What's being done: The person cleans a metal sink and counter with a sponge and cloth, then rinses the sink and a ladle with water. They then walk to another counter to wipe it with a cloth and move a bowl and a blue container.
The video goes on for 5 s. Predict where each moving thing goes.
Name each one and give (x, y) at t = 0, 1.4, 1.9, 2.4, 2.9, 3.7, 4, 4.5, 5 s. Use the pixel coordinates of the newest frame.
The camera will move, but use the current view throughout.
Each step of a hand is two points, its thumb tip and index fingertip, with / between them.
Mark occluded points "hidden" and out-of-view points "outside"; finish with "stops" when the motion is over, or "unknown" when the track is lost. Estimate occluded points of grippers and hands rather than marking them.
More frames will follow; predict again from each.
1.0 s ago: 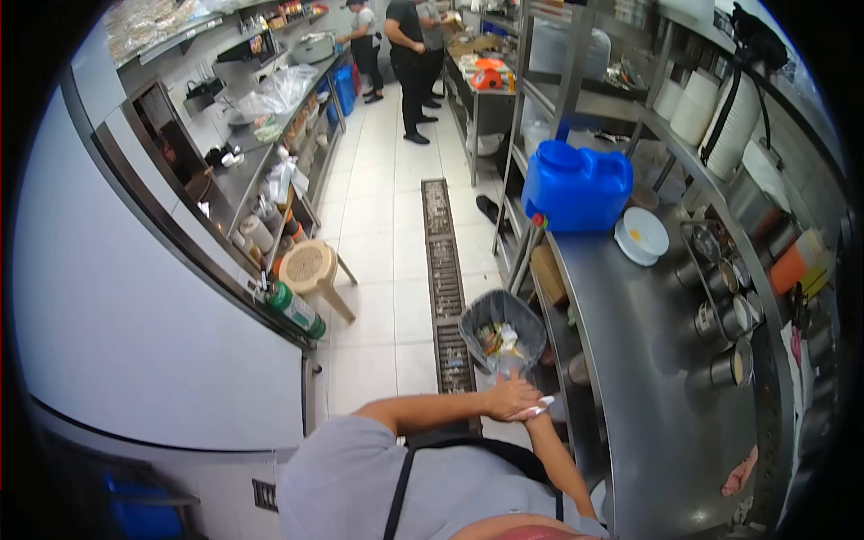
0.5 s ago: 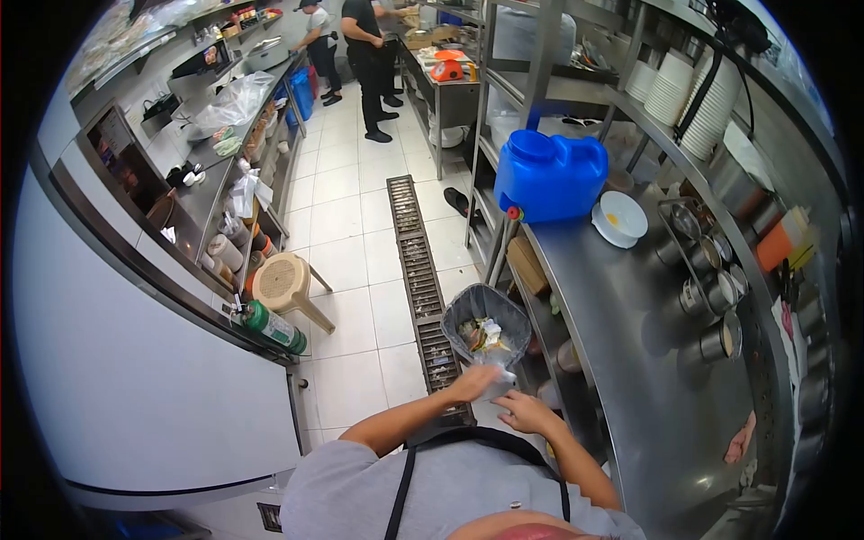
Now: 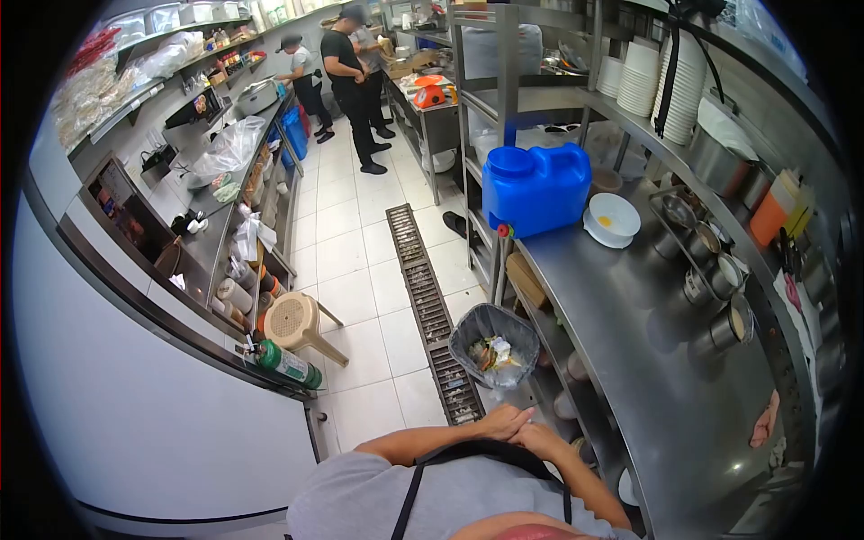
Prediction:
white paper towel: hidden (505, 419) (504, 341) hidden hidden hidden hidden hidden hidden
left hand: (529, 416)/(524, 414) (485, 403)/(487, 403) (406, 413)/(409, 413) (352, 458)/(353, 462) (273, 282)/(271, 287) (275, 236)/(278, 243) (279, 186)/(281, 191) (285, 170)/(286, 173) (280, 145)/(282, 148)
right hand: (516, 443)/(507, 442) (524, 416)/(526, 409) (509, 374)/(508, 374) (415, 328)/(414, 329) (384, 253)/(382, 254) (342, 185)/(343, 188) (321, 156)/(321, 158) (325, 135)/(326, 137) (315, 127)/(318, 128)

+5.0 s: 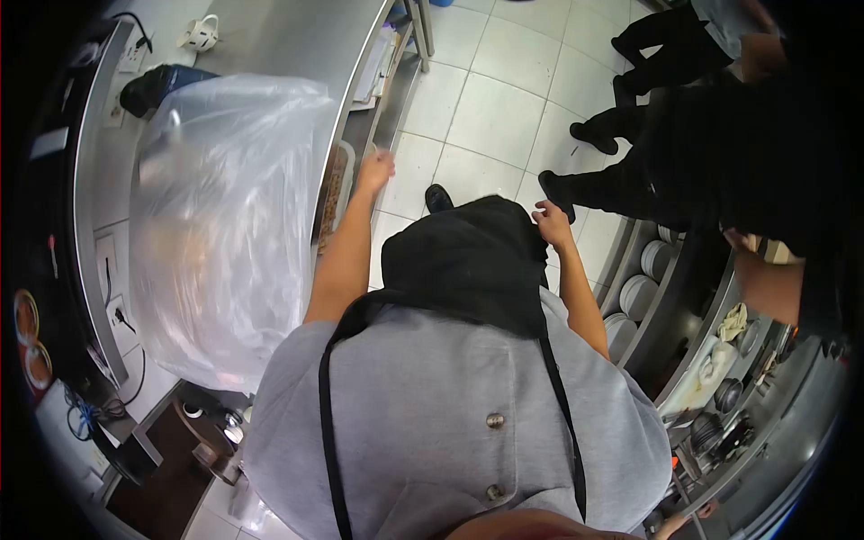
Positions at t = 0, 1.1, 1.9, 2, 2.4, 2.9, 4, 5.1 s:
left hand: (389, 152)/(392, 154) (430, 160)/(427, 167) (474, 346)/(478, 342) (477, 354)/(481, 349) (421, 380)/(422, 374) (412, 404)/(415, 403) (343, 361)/(343, 358) (356, 91)/(357, 99)
right hand: (535, 209)/(537, 202) (516, 78)/(515, 75) (432, 235)/(427, 230) (420, 259)/(415, 254) (382, 275)/(379, 268) (361, 296)/(357, 290) (432, 301)/(435, 293) (555, 196)/(556, 192)

